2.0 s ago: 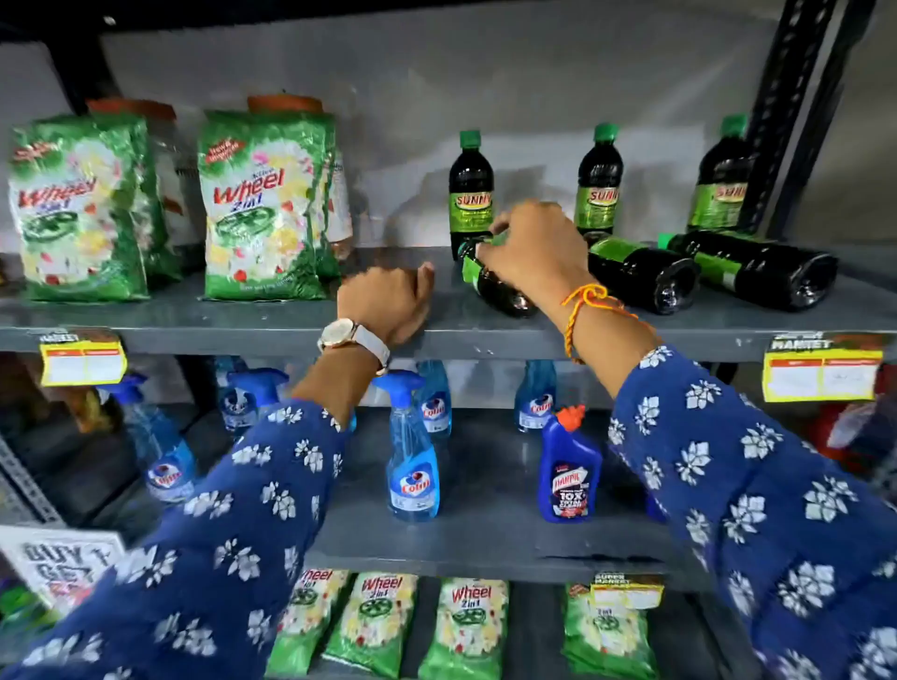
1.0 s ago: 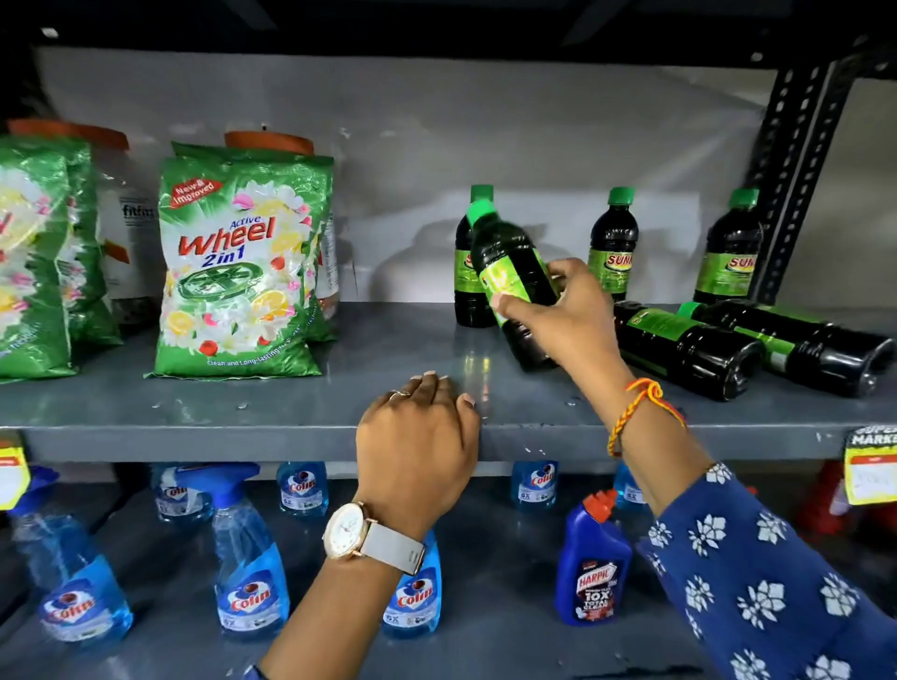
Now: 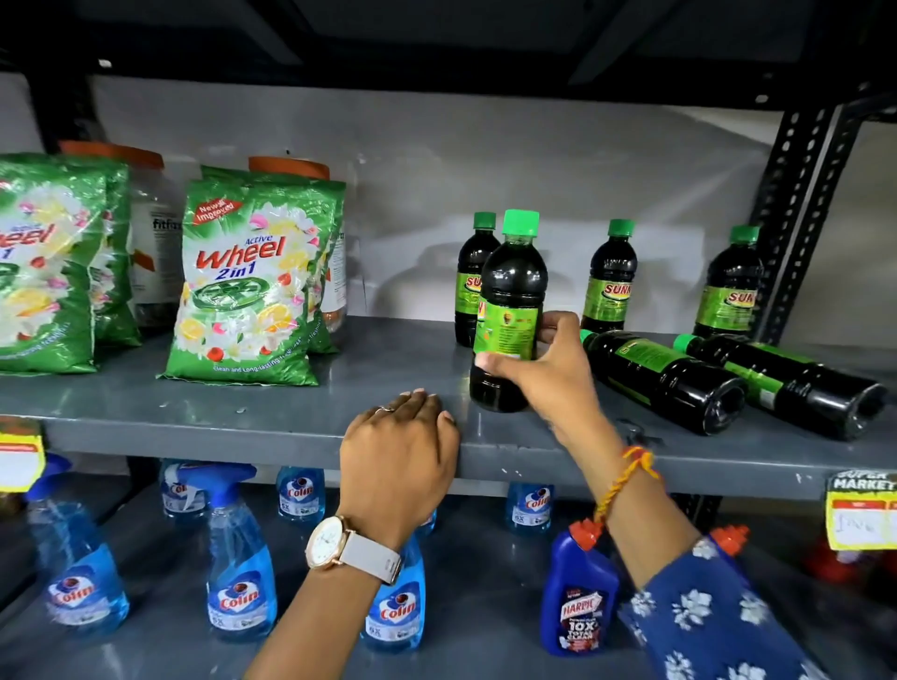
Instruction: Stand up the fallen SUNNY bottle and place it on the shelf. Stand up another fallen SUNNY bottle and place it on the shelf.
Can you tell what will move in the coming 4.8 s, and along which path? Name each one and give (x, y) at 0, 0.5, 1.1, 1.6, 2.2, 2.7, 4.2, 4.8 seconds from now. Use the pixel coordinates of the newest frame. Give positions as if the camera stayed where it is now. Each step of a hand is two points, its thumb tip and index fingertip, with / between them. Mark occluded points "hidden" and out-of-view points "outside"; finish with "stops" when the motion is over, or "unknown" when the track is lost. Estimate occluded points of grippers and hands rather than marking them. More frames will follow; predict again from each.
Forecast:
dark SUNNY bottle with green cap: (659, 379) (659, 379) (659, 379) (659, 379) (659, 379) (658, 378) (675, 325) (685, 326)
left hand: (440, 419)/(432, 422) (440, 416)/(433, 426) (439, 418)/(435, 425) (433, 418)/(430, 428) (437, 383)/(428, 335) (619, 426)/(597, 441) stops
right hand: (479, 356)/(528, 319) (495, 352)/(523, 323) (470, 371)/(507, 331) (476, 394)/(503, 348) (590, 366)/(614, 333) (607, 373)/(638, 342) (674, 350)/(698, 307) (636, 372)/(700, 320)

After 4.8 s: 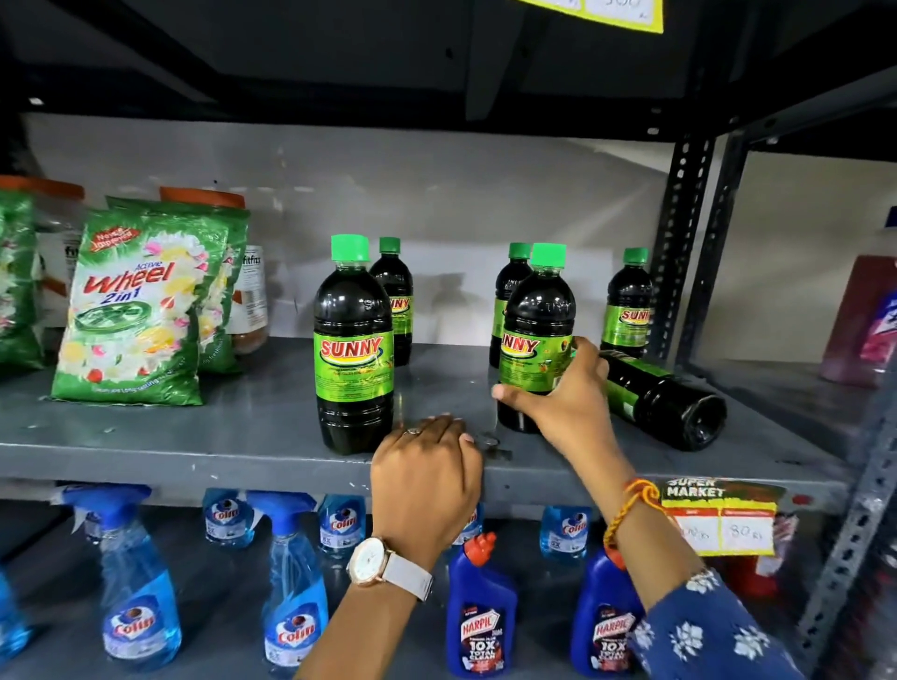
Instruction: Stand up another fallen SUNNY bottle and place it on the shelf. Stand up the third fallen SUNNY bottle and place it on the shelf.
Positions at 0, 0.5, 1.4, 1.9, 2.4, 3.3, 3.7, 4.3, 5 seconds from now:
dark SUNNY bottle with green cap: (534, 344) (532, 343) (548, 360) (557, 362) stops
dark SUNNY bottle with green cap: (655, 397) (655, 397) (655, 397) (655, 397) (638, 390) (688, 352) stops
left hand: (462, 441)/(460, 451) (460, 443)/(460, 449) (459, 439)/(458, 463) (498, 438)/(497, 404) (701, 475)/(652, 441) (682, 465)/(652, 454) (680, 468)/(650, 456) stops
right hand: (493, 388)/(561, 337) (502, 406)/(552, 359) (524, 442)/(560, 386) (651, 400)/(678, 364) (624, 404)/(651, 372) (666, 384)/(713, 345) (696, 385)/(698, 355) (653, 387)/(712, 349) (664, 399)/(686, 370)

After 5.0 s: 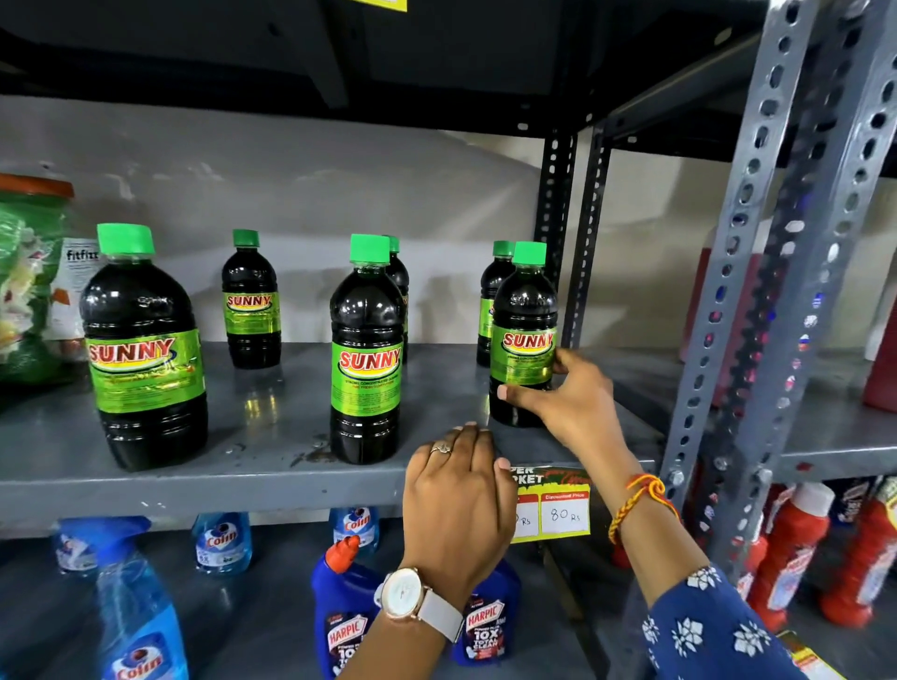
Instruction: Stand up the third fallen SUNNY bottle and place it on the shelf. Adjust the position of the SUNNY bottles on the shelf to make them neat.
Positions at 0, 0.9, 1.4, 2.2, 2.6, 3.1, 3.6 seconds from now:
dark SUNNY bottle with green cap: (144, 356) (144, 356) (144, 356) (136, 346) (146, 346) (153, 350) (101, 360)
dark SUNNY bottle with green cap: (367, 356) (367, 356) (367, 356) (358, 353) (355, 354) (349, 356) (341, 362)
dark SUNNY bottle with green cap: (523, 339) (543, 357) stops
left hand: (497, 461)/(486, 449) (500, 459)/(486, 442) (224, 403)/(179, 360) (190, 423)/(97, 384) (192, 423)/(113, 398) (193, 430)/(119, 392) (302, 433)/(193, 356)
right hand: (498, 389)/(523, 360) (523, 422)/(541, 384) (366, 430)/(449, 334) (322, 421)/(364, 384) (328, 424)/(368, 381) (329, 426)/(369, 375) (493, 401)/(566, 372)

